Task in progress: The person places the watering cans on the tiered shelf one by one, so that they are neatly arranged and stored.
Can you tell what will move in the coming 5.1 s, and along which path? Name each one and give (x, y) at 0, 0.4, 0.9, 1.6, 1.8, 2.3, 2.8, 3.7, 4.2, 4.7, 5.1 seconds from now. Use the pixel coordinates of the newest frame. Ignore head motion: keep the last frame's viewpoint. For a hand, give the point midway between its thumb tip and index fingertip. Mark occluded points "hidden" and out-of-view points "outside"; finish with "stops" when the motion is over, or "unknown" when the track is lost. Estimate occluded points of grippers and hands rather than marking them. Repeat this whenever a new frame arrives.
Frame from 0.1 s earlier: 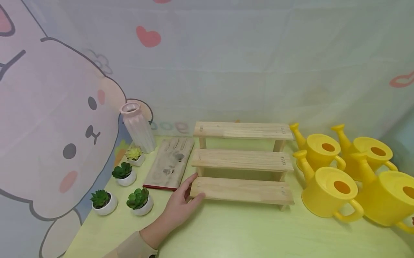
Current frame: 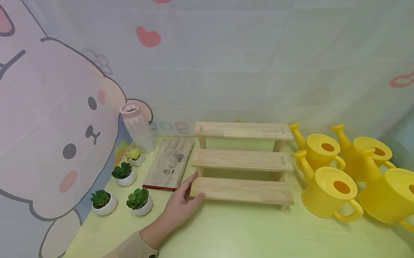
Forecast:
yellow watering can: hidden hidden hidden (233, 110) (224, 108) (216, 111) stops

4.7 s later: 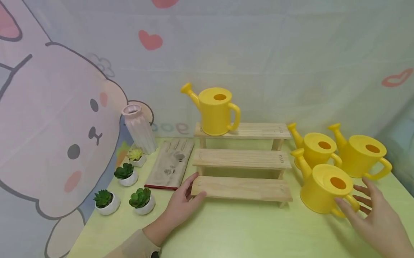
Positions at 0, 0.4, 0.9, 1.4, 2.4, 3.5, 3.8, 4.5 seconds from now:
yellow watering can: (325, 189) (325, 189) (325, 189) (328, 191) (349, 141) (281, 110) (276, 111) (271, 112)
right hand: (339, 183) (339, 193) (337, 199) (341, 200) (361, 157) (292, 119) (287, 118) (283, 116)

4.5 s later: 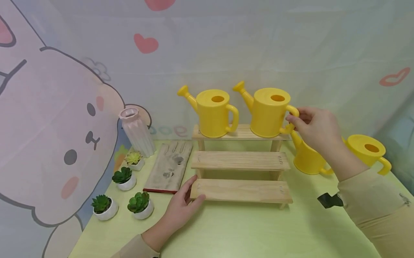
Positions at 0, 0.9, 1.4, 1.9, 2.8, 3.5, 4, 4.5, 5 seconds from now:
yellow watering can: (363, 153) (363, 153) (363, 153) (363, 153) (363, 153) (358, 157) (368, 150) (381, 123) (316, 125)
right hand: (282, 117) (294, 115) (343, 126) (375, 144) (369, 162) (363, 168) (365, 162) (370, 147) (318, 152)

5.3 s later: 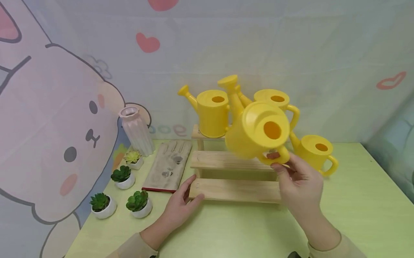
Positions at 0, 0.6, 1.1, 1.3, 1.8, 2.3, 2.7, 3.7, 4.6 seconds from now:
yellow watering can: (257, 130) (211, 146) (207, 148) stops
right hand: (267, 157) (225, 161) (221, 159) (221, 158) (220, 158) (222, 156) (255, 152) (328, 158) (321, 163)

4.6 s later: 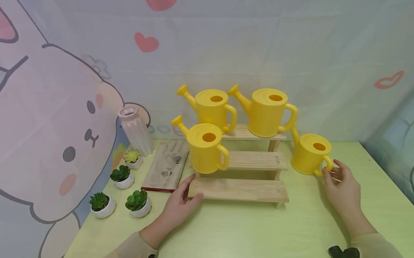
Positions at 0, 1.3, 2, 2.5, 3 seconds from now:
yellow watering can: (310, 154) (353, 122) (297, 141) (276, 151) (274, 151)
right hand: (320, 162) (347, 150) (304, 165) (287, 169) (286, 168)

